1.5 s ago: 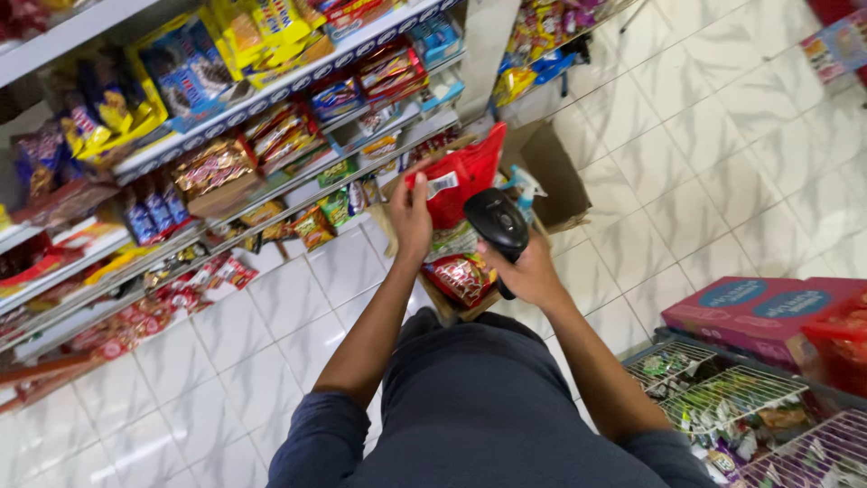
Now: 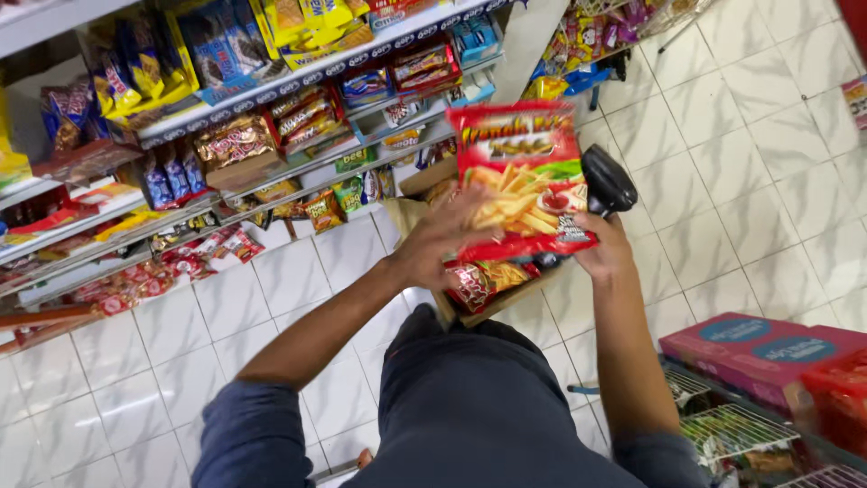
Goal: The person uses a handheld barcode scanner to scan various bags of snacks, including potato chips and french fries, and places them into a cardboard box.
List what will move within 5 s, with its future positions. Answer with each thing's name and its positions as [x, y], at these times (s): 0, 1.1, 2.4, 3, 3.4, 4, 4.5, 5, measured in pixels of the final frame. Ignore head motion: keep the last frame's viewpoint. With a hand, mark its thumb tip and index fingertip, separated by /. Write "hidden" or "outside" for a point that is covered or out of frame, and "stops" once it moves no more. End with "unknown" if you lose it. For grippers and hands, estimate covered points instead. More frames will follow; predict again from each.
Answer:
red French Fries snack bag: [520, 180] [321, 157] [453, 188] [447, 186] stops
black handheld barcode scanner: [607, 184] [438, 141] [516, 185] [443, 153] [374, 184] stops
cardboard box of snacks and cleaning supplies: [474, 258] [474, 258] [474, 258] [474, 258] [474, 187] [493, 192] [454, 208] [408, 224]
left hand: [469, 280]/[497, 230] [279, 201]/[268, 170] [408, 223]/[395, 209] [417, 233]/[386, 216] [435, 250]/[432, 249] [447, 246]/[438, 231] [405, 253]/[397, 239] [359, 269]/[355, 251]
right hand: [578, 219]/[575, 183] [380, 186]/[388, 126] [489, 195]/[497, 193] [444, 174]/[462, 139] [446, 274]/[457, 261] [445, 254]/[447, 241] [395, 274]/[395, 258] [356, 291]/[355, 273]

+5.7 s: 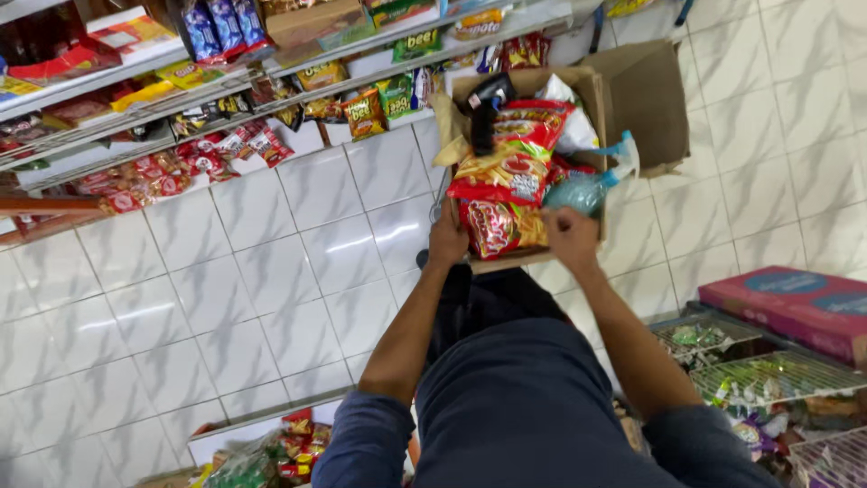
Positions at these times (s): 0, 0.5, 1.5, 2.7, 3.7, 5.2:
cardboard box of snacks and cleaning supplies: [526, 165] [517, 185] [560, 253] [280, 244] outside outside
left hand: [462, 227]/[449, 192] [440, 221]/[431, 202] [530, 309]/[506, 300] [373, 274]/[363, 272] [156, 277]/[151, 273] [31, 293]/[30, 286]
right hand: [545, 212]/[552, 227] [610, 198]/[609, 201] [614, 208]/[613, 210] [375, 160]/[372, 156] [149, 157]/[148, 150] [26, 176]/[22, 174]

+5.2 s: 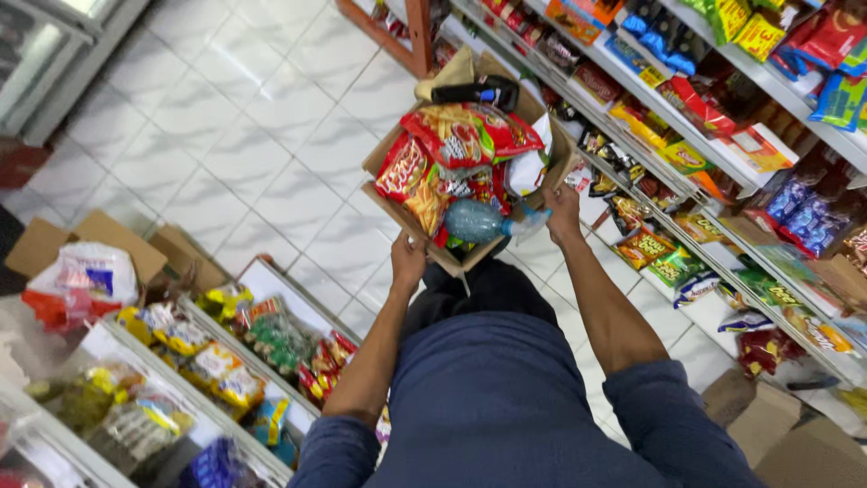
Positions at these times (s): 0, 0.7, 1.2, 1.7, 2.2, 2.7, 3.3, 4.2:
red French Fries snack bag: [469, 136] [469, 136] [453, 114] [451, 131] [445, 157] [425, 167] [409, 110] [402, 109]
black handheld barcode scanner: [484, 92] [484, 92] [484, 92] [484, 92] [484, 92] [484, 92] [484, 92] [508, 88]
cardboard box of snacks and cleaning supplies: [469, 165] [458, 143] [474, 173] stops
left hand: [423, 237]/[424, 229] [406, 213]/[397, 202] [434, 172]/[427, 129] [423, 137]/[415, 123] [370, 176]/[394, 170] [403, 181]/[408, 165] [395, 128]/[392, 111] [375, 114]/[384, 108]
right hand: [542, 189]/[539, 184] [523, 173]/[521, 172] [530, 183]/[527, 182] [510, 164]/[512, 152] [493, 144]/[526, 107] [474, 147]/[494, 130] [476, 205]/[477, 202] [474, 90]/[496, 100]

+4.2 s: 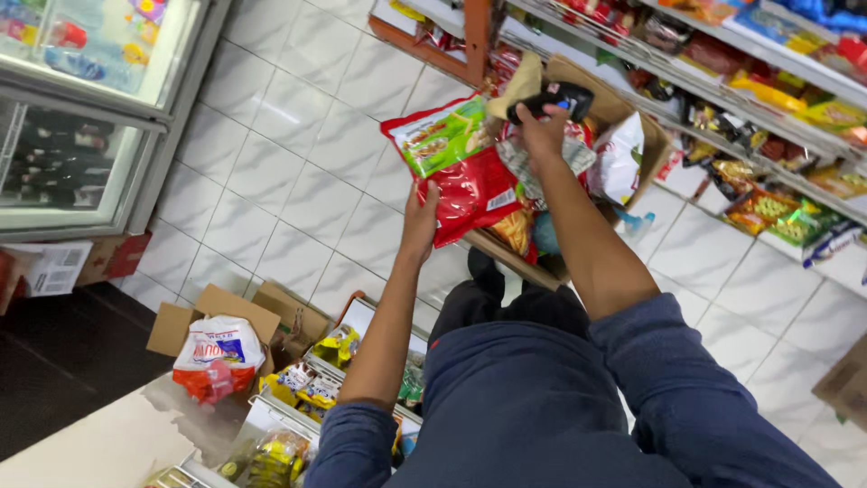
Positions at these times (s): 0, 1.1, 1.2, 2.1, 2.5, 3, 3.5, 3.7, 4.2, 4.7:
red French Fries snack bag: [454, 165] [455, 150] [459, 154] [711, 142] outside outside hidden hidden hidden hidden
black handheld barcode scanner: [558, 103] [560, 232] [551, 245] outside outside hidden hidden hidden hidden hidden
left hand: [430, 182]/[436, 169] [457, 187]/[448, 166] [460, 189]/[450, 168] [667, 236]/[680, 175] outside outside outside unknown
right hand: [518, 108]/[544, 108] [543, 245]/[558, 224] [534, 254]/[551, 229] [676, 220]/[729, 192] outside outside unknown

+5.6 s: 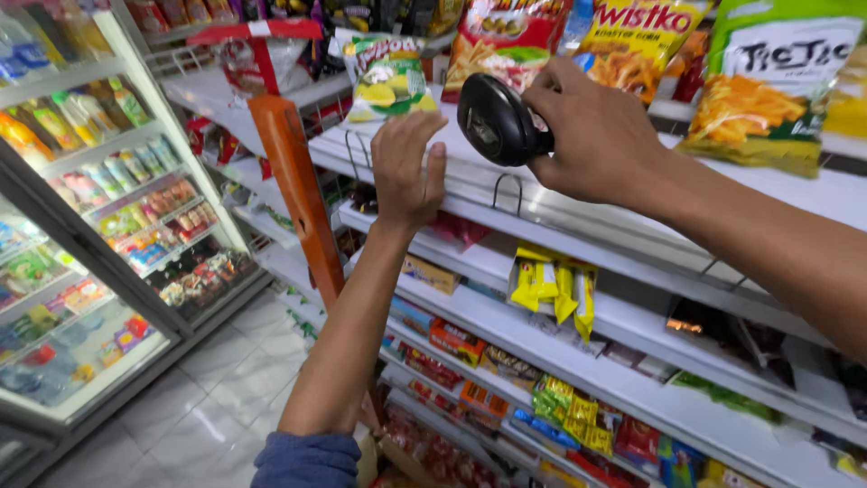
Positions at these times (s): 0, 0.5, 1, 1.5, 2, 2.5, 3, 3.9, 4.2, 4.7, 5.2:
black handheld barcode scanner: [499, 121] [389, 329] [422, 447] [433, 479] outside outside outside outside outside outside outside
green and white Japota chip bag: outside outside outside [385, 442] [457, 465] outside outside outside outside outside outside
left hand: [438, 143]/[442, 119] [374, 364]/[363, 340] outside/[326, 484] [388, 476]/[369, 453] [428, 486]/[433, 453] outside outside outside outside outside outside
right hand: [535, 156]/[526, 116] [405, 348]/[396, 318] [410, 471]/[414, 464] outside outside outside outside outside outside outside outside

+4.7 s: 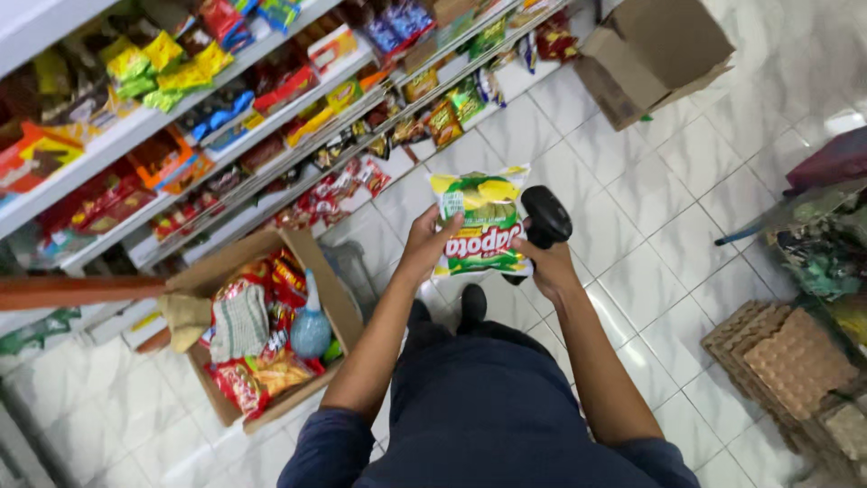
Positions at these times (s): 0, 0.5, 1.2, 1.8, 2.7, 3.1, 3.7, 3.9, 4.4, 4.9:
black handheld barcode scanner: [545, 220] [508, 210] [414, 180] [310, 210] [334, 324] [435, 313] [487, 310] [485, 309] [470, 305] [347, 299]
green and white Japota chip bag: [480, 224] [431, 225] [356, 218] [251, 289] [229, 319] [381, 288] [406, 291] [405, 292] [383, 293] [235, 314]
left hand: [460, 218]/[464, 209] [424, 236]/[408, 215] [348, 267]/[313, 238] [308, 335]/[239, 313] [271, 357]/[244, 332] [391, 362]/[354, 328] [391, 330]/[385, 297] [385, 323]/[393, 302] [365, 323]/[370, 306] [229, 368]/[238, 355]
right hand: [511, 251]/[522, 233] [484, 233]/[488, 220] [413, 216]/[409, 194] [310, 244]/[304, 226] [316, 351]/[325, 332] [389, 331]/[409, 317] [445, 333]/[466, 310] [440, 333]/[462, 310] [433, 340]/[450, 306] [314, 330]/[314, 296]

